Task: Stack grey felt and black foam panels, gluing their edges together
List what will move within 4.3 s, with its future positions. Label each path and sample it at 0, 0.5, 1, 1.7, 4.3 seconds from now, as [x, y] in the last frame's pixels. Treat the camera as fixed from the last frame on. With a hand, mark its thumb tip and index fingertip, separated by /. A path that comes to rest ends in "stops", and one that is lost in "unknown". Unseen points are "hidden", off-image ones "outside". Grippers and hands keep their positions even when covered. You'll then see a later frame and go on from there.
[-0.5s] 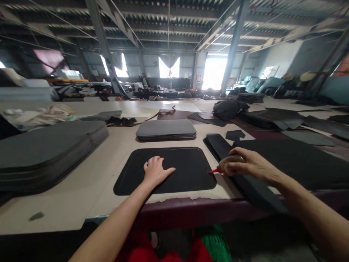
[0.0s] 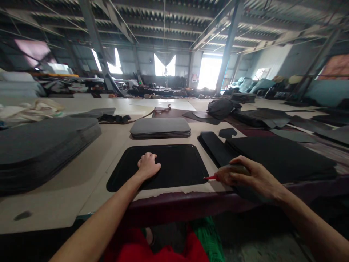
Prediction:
glue bottle with red nozzle: [230, 175] [213, 172] [165, 170] [131, 170] [195, 126]
left hand: [158, 164]/[156, 157] [144, 170]/[153, 160] [150, 158]/[155, 156] [152, 144]/[154, 153] unknown
right hand: [231, 176]/[229, 167] [216, 173]/[214, 165] [171, 170]/[169, 163] [137, 171]/[135, 163] [209, 142]/[213, 142]

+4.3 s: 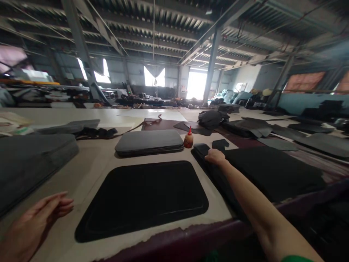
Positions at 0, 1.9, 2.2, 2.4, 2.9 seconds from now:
long black fabric strip: [218, 176] [230, 173] [235, 178] [241, 185] [269, 217]
right hand: [204, 157]/[208, 156] [221, 146]/[222, 150] unknown

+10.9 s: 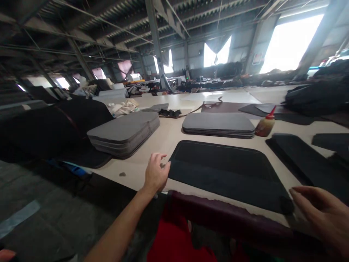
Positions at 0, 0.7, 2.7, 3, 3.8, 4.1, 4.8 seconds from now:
glue bottle with red nozzle: [265, 126] [265, 126] hidden [208, 155] [184, 164] [181, 163] [179, 160]
long black fabric strip: [224, 183] [211, 178] [215, 181] stops
left hand: [169, 162]/[169, 157] [196, 193]/[197, 171] [171, 191]/[173, 162] [166, 171]/[169, 161] [170, 175]/[171, 166] stops
right hand: [286, 189]/[288, 190] [229, 202]/[237, 179] unknown

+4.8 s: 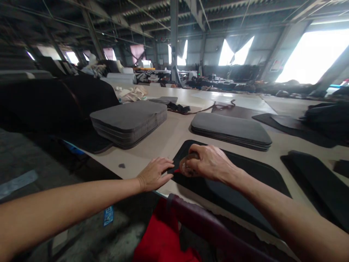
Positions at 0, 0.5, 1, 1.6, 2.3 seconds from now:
glue bottle with red nozzle: [189, 166] [199, 168] [204, 169] [250, 189] outside
right hand: [193, 160]/[192, 159] [201, 160]/[203, 161] [206, 162]/[207, 162] [252, 180]/[251, 180] outside

